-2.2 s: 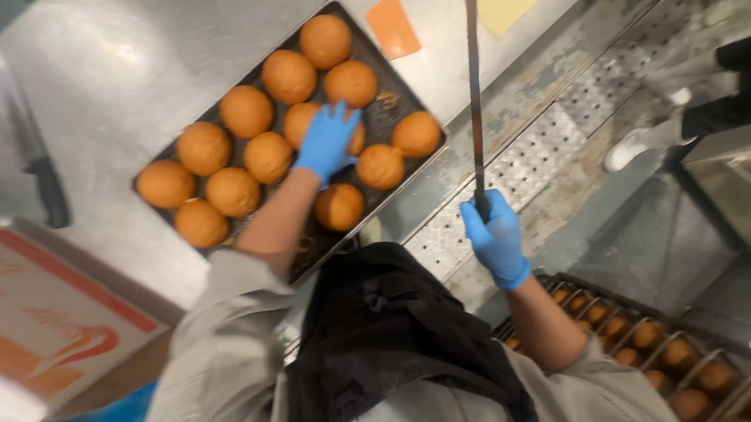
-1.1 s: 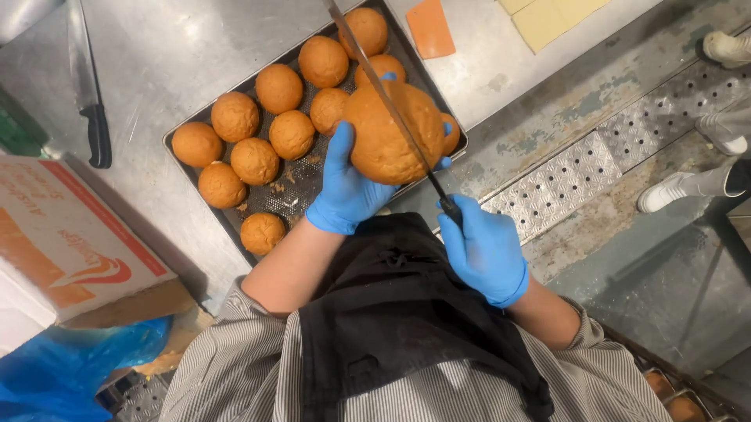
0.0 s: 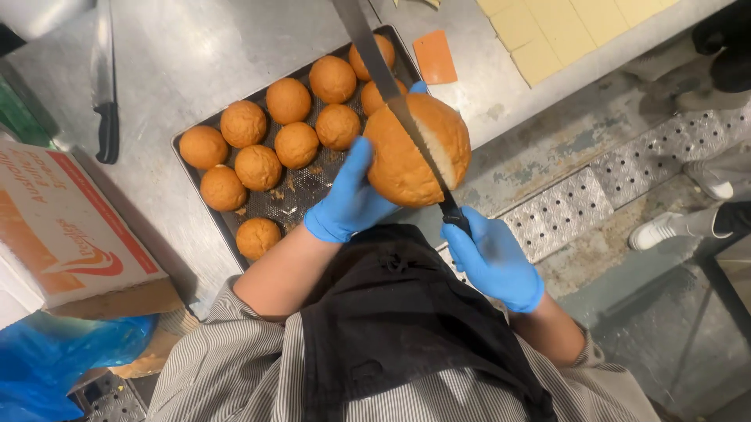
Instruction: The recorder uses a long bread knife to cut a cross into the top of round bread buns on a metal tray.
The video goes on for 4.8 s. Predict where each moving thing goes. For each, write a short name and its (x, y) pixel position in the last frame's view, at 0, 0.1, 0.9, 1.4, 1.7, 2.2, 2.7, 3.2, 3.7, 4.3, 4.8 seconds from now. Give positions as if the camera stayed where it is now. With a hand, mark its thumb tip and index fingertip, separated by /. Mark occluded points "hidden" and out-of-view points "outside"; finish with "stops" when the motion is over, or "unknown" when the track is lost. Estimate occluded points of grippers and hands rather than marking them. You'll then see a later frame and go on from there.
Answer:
long serrated bread knife: (401, 115) (404, 135) (407, 113) (404, 119) (429, 152) (431, 106) (411, 128) (369, 159) (385, 156) (496, 126) (539, 128)
round bread bun: (417, 150) (408, 149) (399, 126) (409, 142) (372, 116) (424, 144) (413, 136) (389, 147) (314, 214) (306, 213) (306, 213)
left hand: (363, 134)/(417, 114) (348, 120)/(413, 106) (353, 125)/(402, 89) (347, 130)/(406, 105) (312, 117)/(384, 87) (373, 132)/(420, 99) (372, 132)/(419, 112) (370, 147)/(370, 118) (313, 205)/(311, 186) (378, 209)/(370, 173) (381, 192)/(364, 161)
right hand: (445, 230)/(450, 232) (453, 226)/(463, 222) (449, 234)/(460, 228) (447, 232)/(454, 227) (476, 246)/(477, 233) (452, 221)/(459, 216) (446, 242)/(454, 237) (440, 224)/(450, 226) (458, 221)/(460, 225) (461, 208)/(463, 211) (478, 174)/(483, 173)

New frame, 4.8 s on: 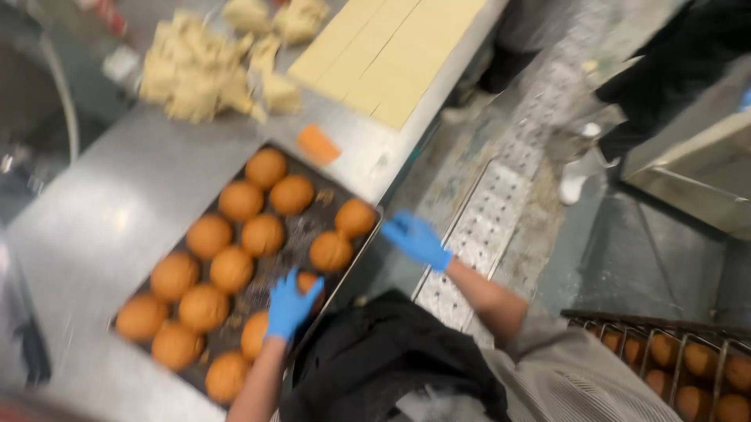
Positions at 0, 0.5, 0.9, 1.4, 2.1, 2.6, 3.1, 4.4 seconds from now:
long serrated bread knife: (361, 202) (302, 174) (266, 161) (289, 190) stops
round bread bun: (258, 335) (258, 335) (258, 335) (258, 335) (258, 335) (258, 335) (258, 335) (227, 356)
smooth round bread bun: (305, 290) (305, 290) (283, 321) (254, 314) (267, 319) (274, 313) (282, 315) (290, 309)
wrinkled round bread bun: (331, 251) (331, 251) (331, 251) (331, 251) (331, 251) (296, 270) (309, 277) (277, 268)
orange plastic dough scraper: (318, 144) (318, 144) (318, 144) (308, 155) (269, 297) (273, 269) (293, 280) (252, 259)
dark metal baking tray: (246, 275) (246, 275) (227, 288) (205, 291) stops
left hand: (321, 289)/(294, 271) (339, 339)/(302, 307) (334, 337)/(314, 316) (309, 330)/(277, 317) (312, 327)/(281, 315) (315, 328)/(278, 315) (316, 328)/(278, 315) (276, 344)/(245, 332)
right hand: (383, 232)/(389, 227) (361, 180)/(372, 174) (318, 183)/(332, 165) (338, 148)/(335, 146) (280, 298)/(280, 301) (301, 251)/(297, 252) (314, 264)/(312, 262) (283, 237)/(278, 236)

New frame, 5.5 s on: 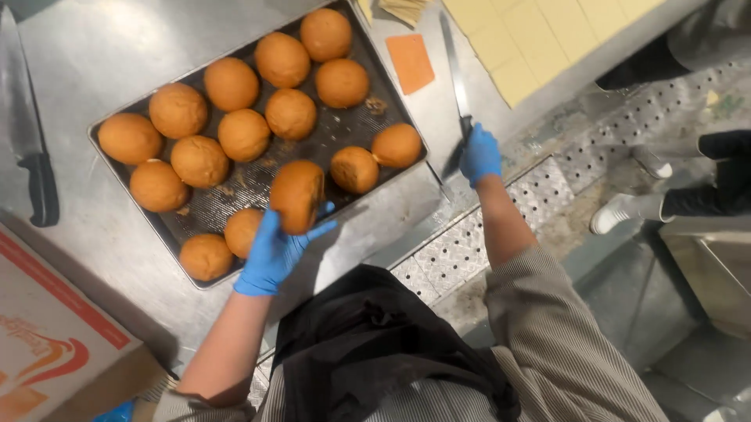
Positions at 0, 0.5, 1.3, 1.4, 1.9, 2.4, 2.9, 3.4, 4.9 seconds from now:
long serrated bread knife: (456, 84) (460, 78) (386, 214) (330, 187) (342, 187) (378, 159) (342, 168) (356, 186) (357, 202)
smooth round bread bun: (298, 196) (320, 197) (280, 258) (302, 242) (329, 223) (386, 229) (360, 228) (317, 224) (305, 257)
left hand: (273, 212)/(294, 183) (287, 213)/(300, 176) (202, 278)/(266, 197) (227, 261)/(290, 190) (271, 253)/(334, 179) (330, 246)/(375, 183) (300, 235)/(357, 183) (243, 220)/(322, 170) (217, 235)/(302, 178)
right hand: (469, 146)/(474, 135) (444, 169)/(443, 175) (405, 275)/(396, 247) (400, 293)/(392, 269) (404, 304)/(405, 288) (415, 284)/(417, 273) (404, 298)/(405, 292) (421, 301)/(423, 293) (421, 316)/(418, 299)

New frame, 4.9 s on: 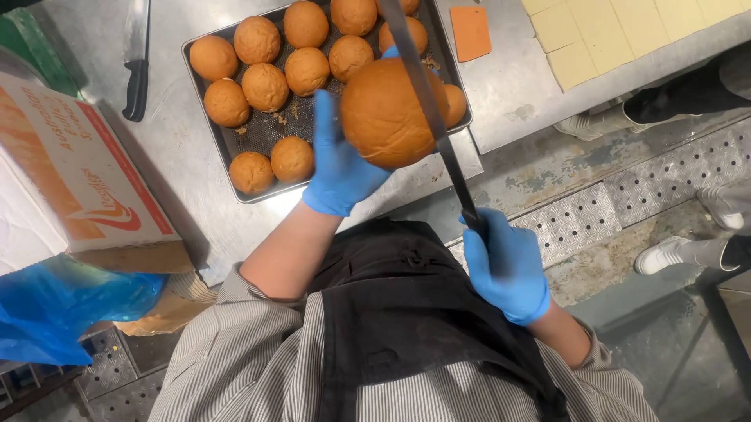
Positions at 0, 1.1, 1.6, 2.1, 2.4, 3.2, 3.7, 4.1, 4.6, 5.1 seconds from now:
long serrated bread knife: (432, 115) (425, 103) (462, 116) (510, 122) (558, 127) (578, 50) (430, 76) (428, 85) (419, 84) (416, 115)
smooth round bread bun: (394, 113) (442, 116) (358, 136) (341, 118) stops
wrinkled round bread bun: (410, 107) (410, 107) (410, 107) (451, 95) (500, 106) (557, 118) (416, 64) (415, 94) (433, 117) (414, 118)
left hand: (319, 90)/(397, 66) (389, 123)/(428, 108) (349, 129)/(345, 112) (424, 134)/(425, 90) (443, 143)/(451, 97) (410, 113)/(471, 101) (353, 76)/(413, 47) (368, 92)/(413, 62) (390, 111)/(432, 74) (345, 91)/(424, 80)
right hand: (469, 232)/(469, 217) (445, 208)/(455, 208) (482, 200)/(485, 195) (502, 211)/(506, 208) (525, 199)/(527, 202) (521, 172)/(526, 157) (458, 188)/(463, 180) (449, 200)/(458, 198) (437, 193)/(449, 195) (457, 208)/(467, 206)

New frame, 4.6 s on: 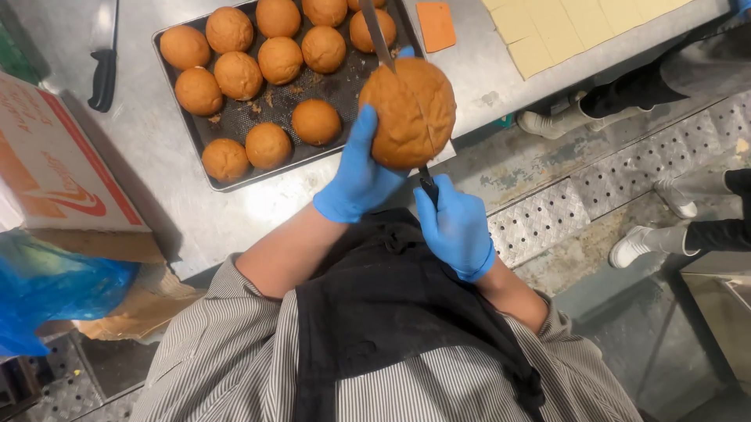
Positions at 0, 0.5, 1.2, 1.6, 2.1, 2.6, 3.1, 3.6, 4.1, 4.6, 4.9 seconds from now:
long serrated bread knife: (397, 91) (395, 121) (405, 115) (416, 114) (444, 119) (436, 92) (422, 88) (418, 100) (492, 113) (525, 128) (593, 97)
wrinkled round bread bun: (406, 113) (387, 116) (388, 109) (412, 120) (377, 92) (422, 110) (416, 79) (402, 77) (351, 115) stops
round bread bun: (433, 100) (433, 100) (433, 100) (433, 100) (433, 100) (433, 100) (433, 100) (433, 100) (433, 100) (432, 83) (489, 74)
left hand: (369, 115)/(408, 81) (325, 97)/(401, 87) (348, 99)/(405, 77) (361, 103)/(415, 84) (325, 84)/(392, 69) (377, 101)/(420, 78) (380, 78)/(430, 67) (380, 66)/(388, 57) (355, 105)/(355, 83) (423, 115)/(433, 77) (467, 118)/(474, 68)
right hand: (418, 196)/(430, 198) (437, 209)/(447, 207) (443, 223)/(451, 221) (436, 222)/(446, 219) (457, 216)/(461, 212) (436, 197)/(446, 199) (439, 207)/(449, 203) (436, 176)/(444, 174) (483, 187)/(487, 193) (500, 198)/(501, 207) (517, 162)/(516, 162)

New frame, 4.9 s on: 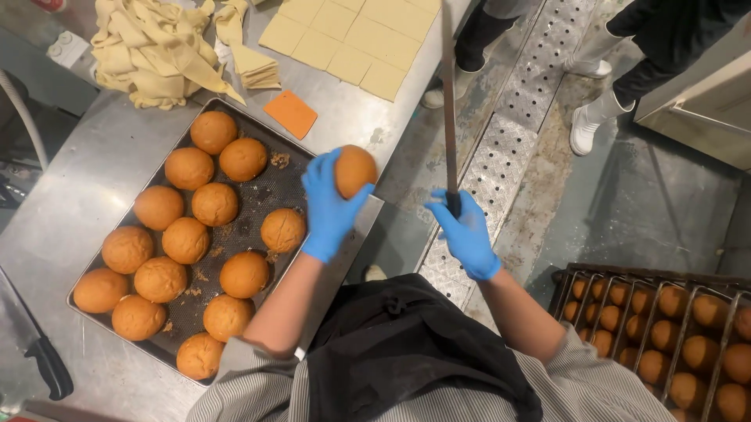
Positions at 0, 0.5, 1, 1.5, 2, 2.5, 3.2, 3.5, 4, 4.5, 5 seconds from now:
long serrated bread knife: (449, 111) (386, 140) (297, 252) (316, 246) (309, 244) (320, 253) (310, 247) (298, 257) (315, 254) (290, 256) (288, 234)
round bread bun: (352, 171) (376, 246) (278, 280) (319, 264) (310, 273) (290, 289) (303, 273) (307, 296) (263, 290) (264, 256) (287, 246)
left hand: (370, 191)/(342, 154) (333, 250)/(370, 213) (223, 323)/(267, 237) (272, 295)/(303, 238) (247, 311)/(296, 243) (218, 328)/(261, 243) (250, 308)/(297, 237) (239, 341)/(291, 255) (197, 345)/(229, 249) (226, 300)/(256, 233) (239, 280)/(267, 222)
right hand: (433, 203)/(434, 199) (402, 216)/(402, 199) (383, 313)/(387, 305) (389, 320)/(397, 311) (401, 323)/(410, 328) (399, 321)/(411, 314) (391, 310)/(401, 303) (389, 316)/(399, 305) (390, 330)/(392, 320) (381, 324)/(390, 313) (370, 308)/(376, 296)

